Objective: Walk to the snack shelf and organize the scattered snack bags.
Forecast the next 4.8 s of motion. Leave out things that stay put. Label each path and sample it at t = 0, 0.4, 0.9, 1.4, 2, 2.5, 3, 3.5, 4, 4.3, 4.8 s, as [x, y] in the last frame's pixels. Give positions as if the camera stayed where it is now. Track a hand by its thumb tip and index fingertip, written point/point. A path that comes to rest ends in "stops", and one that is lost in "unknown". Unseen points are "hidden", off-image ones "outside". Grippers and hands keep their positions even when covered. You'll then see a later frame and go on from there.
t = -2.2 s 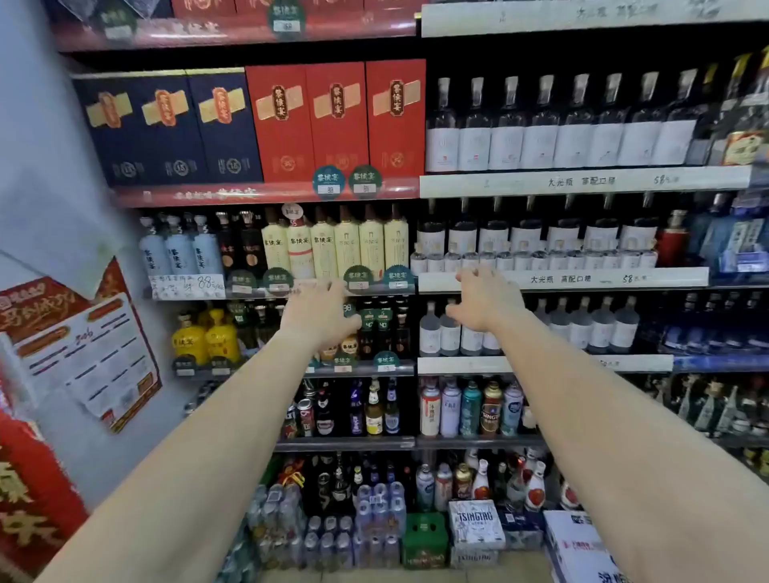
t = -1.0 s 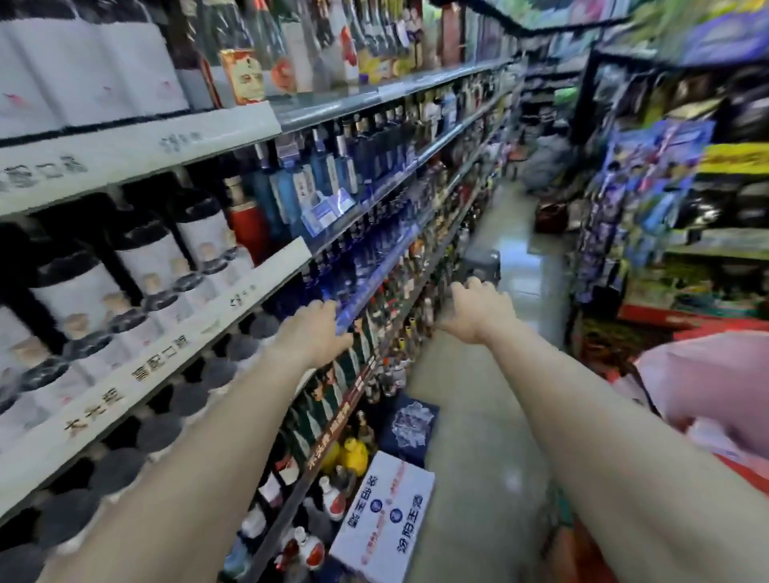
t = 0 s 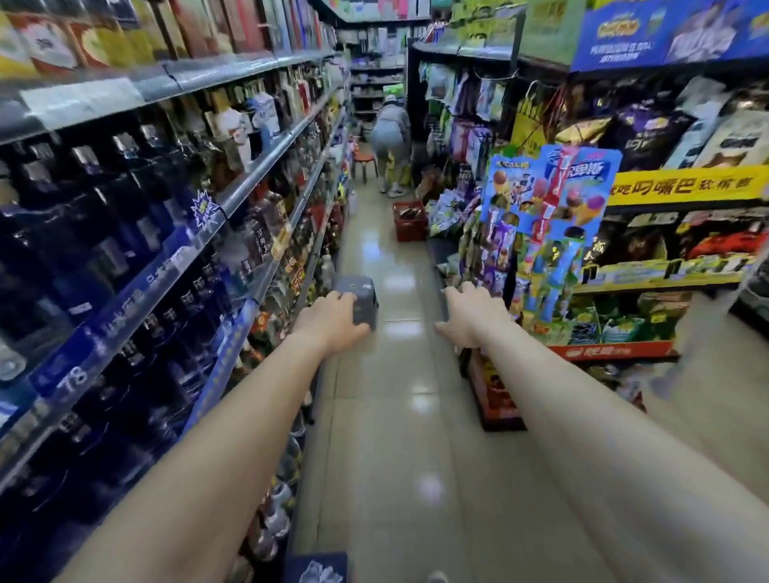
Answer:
left hand: [368, 325]/[352, 300] [375, 241]/[362, 230] [374, 200]/[366, 193] [388, 174]/[384, 170] [439, 164]/[440, 161] [474, 175]/[483, 174] [467, 185]/[481, 188] [462, 259]/[470, 262] [454, 280]/[465, 281] [444, 268]/[454, 269] [454, 276]/[465, 275]
right hand: [434, 325]/[448, 296] [424, 237]/[433, 223] [410, 196]/[418, 188] [412, 174]/[422, 172] [457, 168]/[469, 168] [486, 175]/[499, 177] [471, 185]/[483, 191] [460, 265]/[469, 273] [451, 289]/[459, 296] [440, 276]/[449, 282] [447, 287]/[456, 292]

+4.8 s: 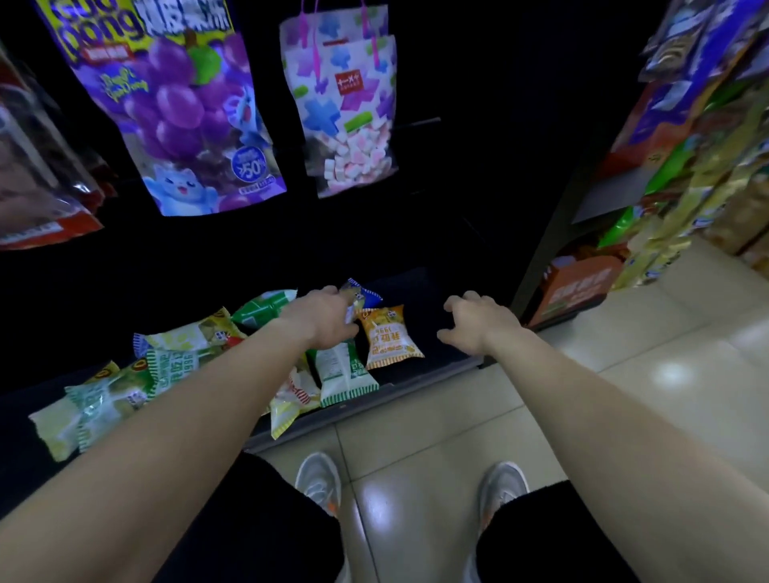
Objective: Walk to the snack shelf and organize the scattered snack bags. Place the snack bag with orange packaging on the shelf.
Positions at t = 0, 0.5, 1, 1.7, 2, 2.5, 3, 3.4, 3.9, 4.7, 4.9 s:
orange and white snack bag: [388, 337] [388, 337] [390, 332] [421, 321] [427, 336] [413, 315] [416, 264] [416, 252] stops
blue and white snack bag: [358, 298] [358, 298] [358, 298] [358, 298] [358, 298] [358, 298] [358, 298] [358, 298] [358, 298] [358, 298] [336, 301]
left hand: [358, 324]/[350, 294] [360, 332]/[355, 309] [378, 351]/[376, 316] [419, 312]/[411, 282] [418, 316]/[410, 308] [410, 320]/[404, 292] [414, 267]/[404, 243] [410, 251]/[403, 228] [393, 269]/[387, 239] [324, 323]/[314, 301] [324, 328]/[315, 305]
right hand: [437, 334]/[446, 307] [402, 337]/[409, 322] [412, 342]/[419, 336] [422, 297]/[414, 290] [429, 325]/[432, 305] [430, 307]/[439, 276] [430, 313]/[433, 302] [435, 319]/[437, 312] [426, 315]/[430, 307] [359, 300]/[372, 282] [363, 309]/[367, 297]

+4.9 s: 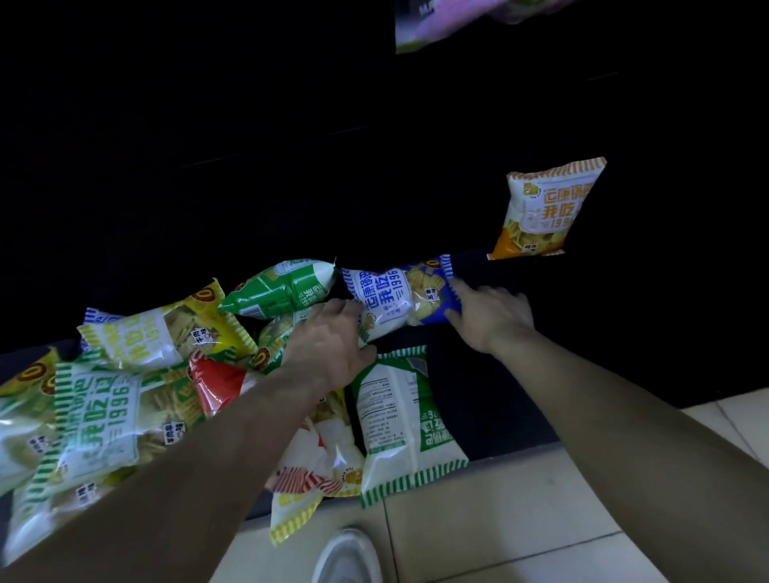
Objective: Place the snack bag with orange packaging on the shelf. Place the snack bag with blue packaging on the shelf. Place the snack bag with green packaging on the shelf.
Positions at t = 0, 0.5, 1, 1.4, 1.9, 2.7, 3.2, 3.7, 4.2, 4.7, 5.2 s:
blue and white snack bag: [401, 296] [406, 297] [420, 294] [441, 309] [494, 334] [586, 248] [590, 248] [579, 243] stops
green and white snack bag: [405, 424] [405, 424] [405, 424] [405, 424] [405, 424] [405, 424] [405, 424] [405, 424] [405, 424] [403, 396] [416, 394]
left hand: [376, 343]/[362, 295] [377, 338]/[361, 295] [395, 331]/[376, 291] [393, 330]/[376, 290] [461, 349]/[425, 277] [582, 245]/[564, 207] [585, 243]/[569, 188] [431, 348]/[406, 277] [288, 440]/[264, 355] [310, 416]/[289, 340] [352, 409]/[334, 338]
right hand: [445, 308]/[452, 285] [417, 335]/[412, 284] [436, 318]/[439, 278] [443, 336]/[481, 294] [505, 376]/[524, 319] [593, 347]/[605, 307] [593, 356]/[601, 321] [563, 347]/[571, 280] [383, 457]/[408, 396] [431, 446]/[432, 385] [459, 437]/[445, 379]

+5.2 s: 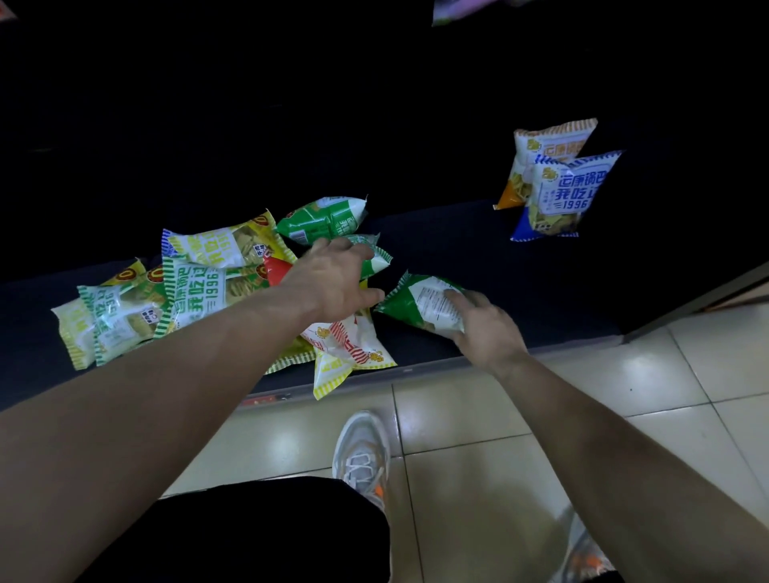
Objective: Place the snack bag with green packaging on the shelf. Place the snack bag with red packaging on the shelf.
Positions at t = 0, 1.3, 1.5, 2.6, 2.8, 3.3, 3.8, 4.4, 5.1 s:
green and white snack bag: [425, 305] [503, 296] [547, 343] [621, 323] [603, 292] [602, 234] [592, 229] [590, 215] [590, 215]
red and white snack bag: [333, 331] [333, 331] [333, 331] [333, 331] [333, 331] [333, 331] [333, 331] [333, 331] [307, 300]
left hand: [383, 289]/[370, 243] [458, 281]/[435, 183] [525, 357]/[525, 258] [603, 313]/[594, 246] [596, 283]/[571, 228] [603, 227]/[575, 182] [577, 223]/[562, 184] [433, 261]/[405, 198] [273, 295]/[262, 257]
right hand: [457, 334]/[449, 292] [526, 310]/[529, 289] [583, 364]/[573, 319] [649, 313]/[646, 250] [706, 250]/[719, 198] [674, 287]/[666, 262] [623, 306]/[624, 285] [556, 283]/[561, 243] [283, 327]/[328, 290]

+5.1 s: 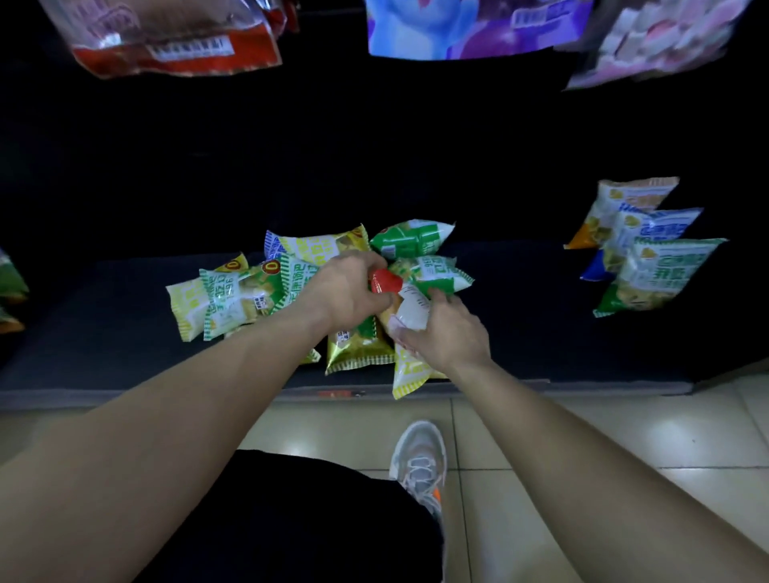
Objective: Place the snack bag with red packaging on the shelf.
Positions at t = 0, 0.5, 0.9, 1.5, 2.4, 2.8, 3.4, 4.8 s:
red and white snack bag: [405, 305] [474, 297] [631, 349] outside [717, 336] [709, 314] [706, 313] [687, 310]
left hand: [395, 295]/[384, 262] [405, 278]/[390, 239] [561, 358]/[553, 249] [713, 347]/[683, 282] [692, 336]/[659, 280] [696, 321]/[670, 277] [695, 316]/[673, 272] [379, 335]/[364, 294]
right hand: [393, 324]/[429, 299] [477, 301]/[490, 269] [616, 347]/[604, 285] [754, 355]/[758, 285] outside outside outside [452, 336]/[462, 327]

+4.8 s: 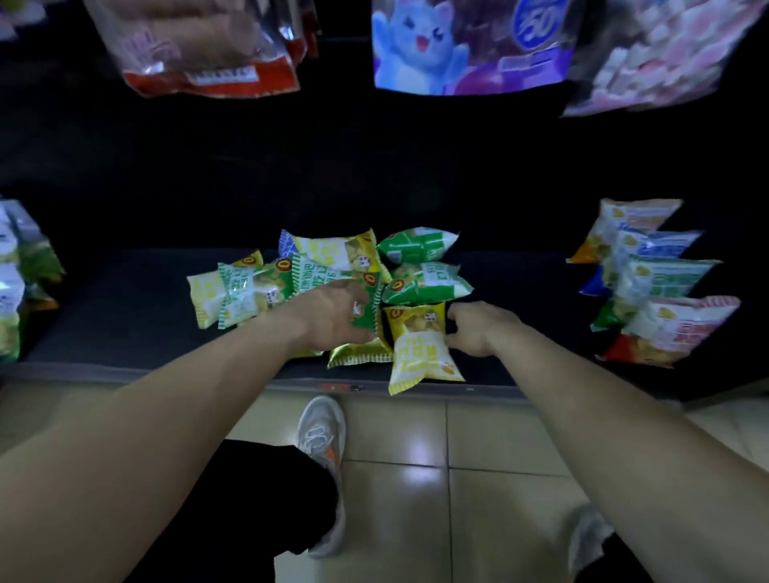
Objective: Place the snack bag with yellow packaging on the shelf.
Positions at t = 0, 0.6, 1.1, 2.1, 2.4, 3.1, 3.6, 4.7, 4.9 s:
yellow and white snack bag: [422, 347] [419, 349] [454, 345] [449, 322] [524, 339] [585, 276] [567, 241] [566, 230] [566, 230]
left hand: [375, 334]/[365, 295] [370, 333]/[360, 302] [383, 333]/[372, 303] [423, 325]/[427, 249] [510, 350]/[518, 279] [589, 277]/[562, 230] [562, 245]/[548, 211] [491, 267]/[484, 216] [424, 297]/[420, 243]
right hand: [445, 339]/[456, 332] [407, 357]/[443, 351] [453, 347]/[482, 312] [457, 343]/[456, 285] [535, 358]/[532, 287] [676, 316]/[697, 271] [644, 291]/[657, 256] [601, 283]/[614, 242] [537, 298]/[547, 254]

